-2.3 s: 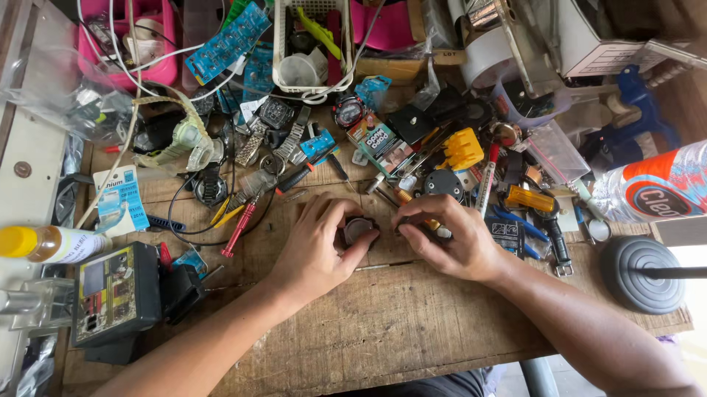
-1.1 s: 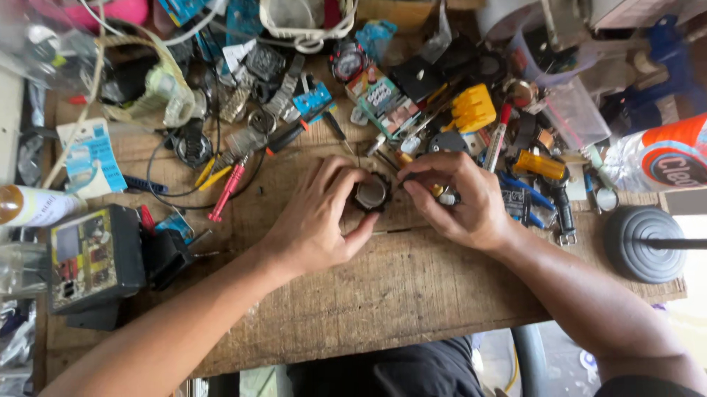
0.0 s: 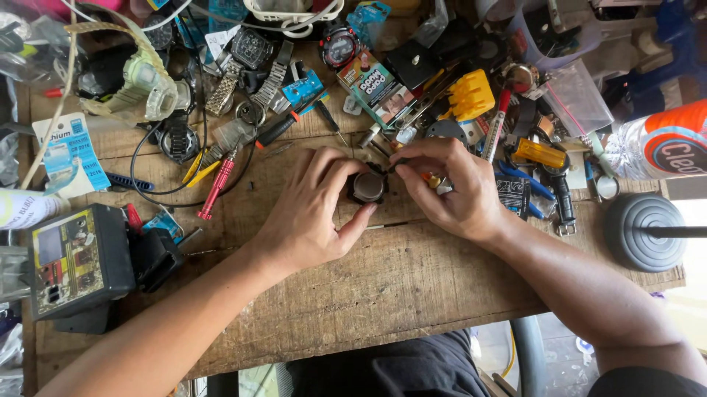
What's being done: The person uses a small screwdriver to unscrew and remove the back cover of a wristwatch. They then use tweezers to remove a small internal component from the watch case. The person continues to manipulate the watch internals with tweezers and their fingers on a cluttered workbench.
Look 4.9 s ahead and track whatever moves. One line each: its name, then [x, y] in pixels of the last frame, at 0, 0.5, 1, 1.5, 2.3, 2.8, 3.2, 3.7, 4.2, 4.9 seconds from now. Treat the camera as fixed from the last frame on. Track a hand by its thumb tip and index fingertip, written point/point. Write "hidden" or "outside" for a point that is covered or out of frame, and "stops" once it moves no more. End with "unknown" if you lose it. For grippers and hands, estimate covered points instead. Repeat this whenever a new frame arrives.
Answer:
right hand: [404, 167]/[405, 150] [398, 170]/[403, 156] [395, 167]/[400, 160] [393, 171]/[391, 163] [392, 177]/[384, 169] [397, 171]/[396, 160] [404, 166]/[395, 159] [399, 175]/[390, 163] stops

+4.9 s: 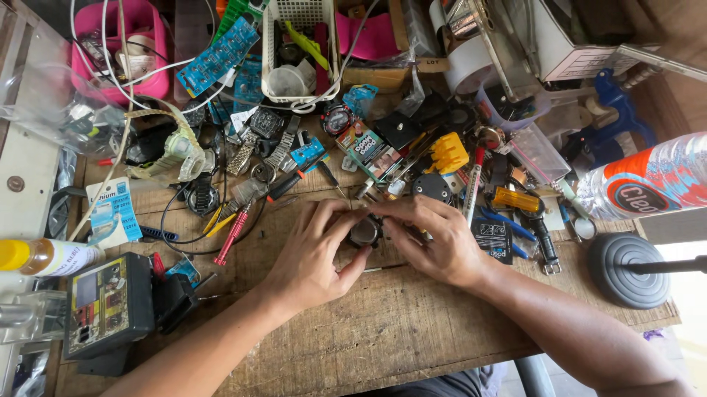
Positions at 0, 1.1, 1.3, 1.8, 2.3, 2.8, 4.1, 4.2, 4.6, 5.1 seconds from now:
left hand: [367, 251]/[367, 217] [368, 251]/[362, 219] [368, 251]/[362, 219] [366, 251]/[359, 224] [368, 248]/[365, 226] [349, 223]/[352, 216] [364, 252]/[359, 222] [371, 261]/[358, 217] [366, 259]/[355, 214] [364, 262]/[358, 213]
right hand: [385, 222]/[375, 212] [378, 232]/[378, 224] [377, 230]/[377, 222] [382, 222]/[381, 214] [384, 223]/[389, 221] [386, 225]/[388, 224] [374, 235]/[375, 226] [373, 236]/[376, 228] [377, 231]/[375, 219] [367, 242]/[366, 230]

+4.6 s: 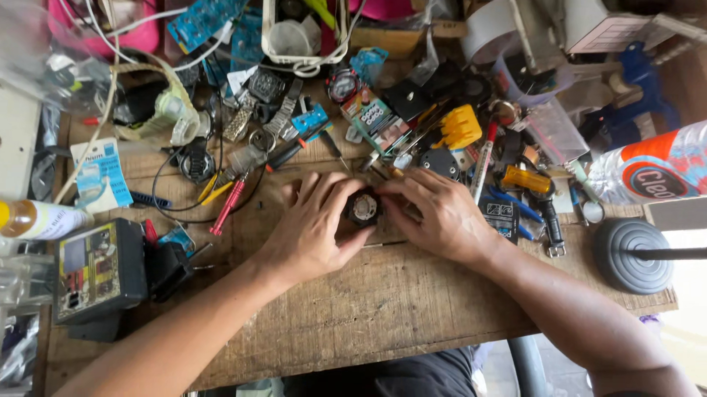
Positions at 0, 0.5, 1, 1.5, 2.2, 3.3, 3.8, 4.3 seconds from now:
left hand: [369, 233]/[360, 187] [367, 237]/[363, 186] [379, 241]/[361, 186] [376, 232]/[370, 205] [368, 220]/[366, 215] stops
right hand: [382, 205]/[381, 193] [372, 216]/[372, 203] [404, 189]/[383, 172] [393, 212]/[394, 200] [391, 213]/[390, 200] [407, 203]/[402, 197] [408, 204]/[409, 198] [408, 204]/[409, 198]

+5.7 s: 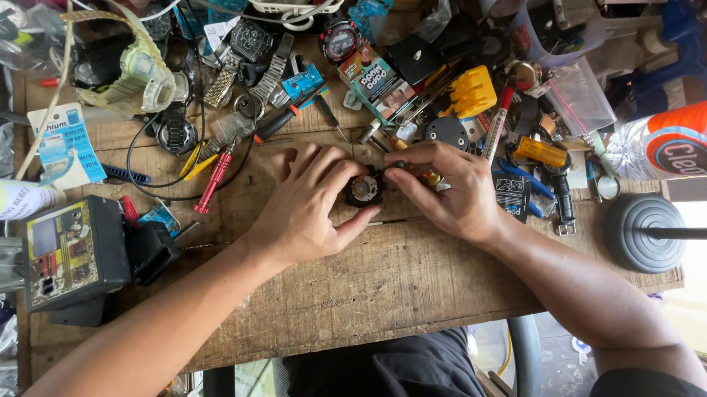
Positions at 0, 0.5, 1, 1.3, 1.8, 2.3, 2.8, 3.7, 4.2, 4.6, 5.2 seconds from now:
small black screwdriver: [393, 167] [389, 163] [378, 168] [373, 175] [378, 167] [377, 173] hidden hidden hidden hidden hidden
left hand: [377, 215]/[357, 176] [378, 216]/[359, 183] [376, 214]/[362, 182] [374, 213]/[368, 180] [374, 213]/[368, 181] [372, 211]/[367, 181] [372, 190]/[367, 180] [374, 181]/[372, 179] [371, 183]/[371, 180] [365, 185]/[370, 173] [373, 216]/[369, 167]
right hand: [393, 171]/[392, 158] [388, 170]/[382, 157] [383, 171]/[377, 152] [377, 177]/[372, 171] [389, 167]/[381, 161] [383, 173]/[372, 166] [384, 171]/[370, 163] [384, 176]/[377, 167] [382, 180]/[380, 175] [384, 183]/[381, 171] [384, 180]/[376, 170]

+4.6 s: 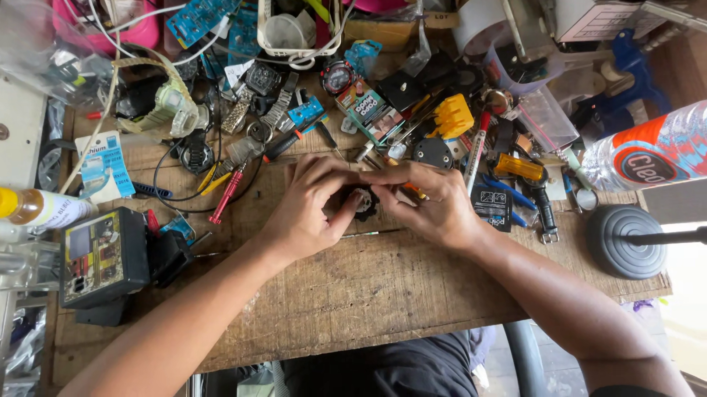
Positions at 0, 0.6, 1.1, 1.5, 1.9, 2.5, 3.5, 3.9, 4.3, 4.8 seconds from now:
left hand: [359, 197]/[364, 186] [368, 225]/[363, 181] [367, 224]/[362, 182] [366, 224]/[363, 180] [366, 222]/[361, 183] [355, 220]/[364, 182] [367, 227]/[357, 181] stops
right hand: [373, 190]/[370, 180] [373, 188]/[366, 179] [371, 187]/[362, 179] [372, 187]/[363, 177] [374, 189]/[364, 178] [369, 190]/[358, 176] [371, 183]/[365, 173] [371, 185]/[365, 175] [371, 181]/[364, 171] [372, 177]/[368, 163]

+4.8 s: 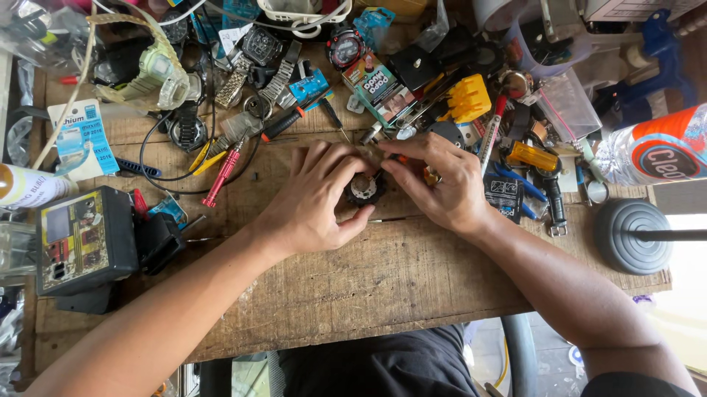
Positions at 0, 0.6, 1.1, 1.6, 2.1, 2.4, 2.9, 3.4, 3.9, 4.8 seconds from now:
small black screwdriver: [389, 161] [389, 161] [389, 162] hidden hidden hidden hidden hidden [375, 170] hidden
left hand: [370, 213]/[363, 174] [371, 214]/[364, 180] [371, 214]/[364, 182] [371, 213]/[369, 181] [373, 211]/[364, 187] stops
right hand: [385, 161]/[382, 145] [385, 162]/[382, 147] [383, 165]/[380, 151] [379, 173]/[370, 162] [372, 180]/[360, 171] [374, 179]/[361, 171] [374, 182]/[367, 174] [379, 181]/[370, 171] [379, 177]/[372, 164] [383, 177]/[371, 167]

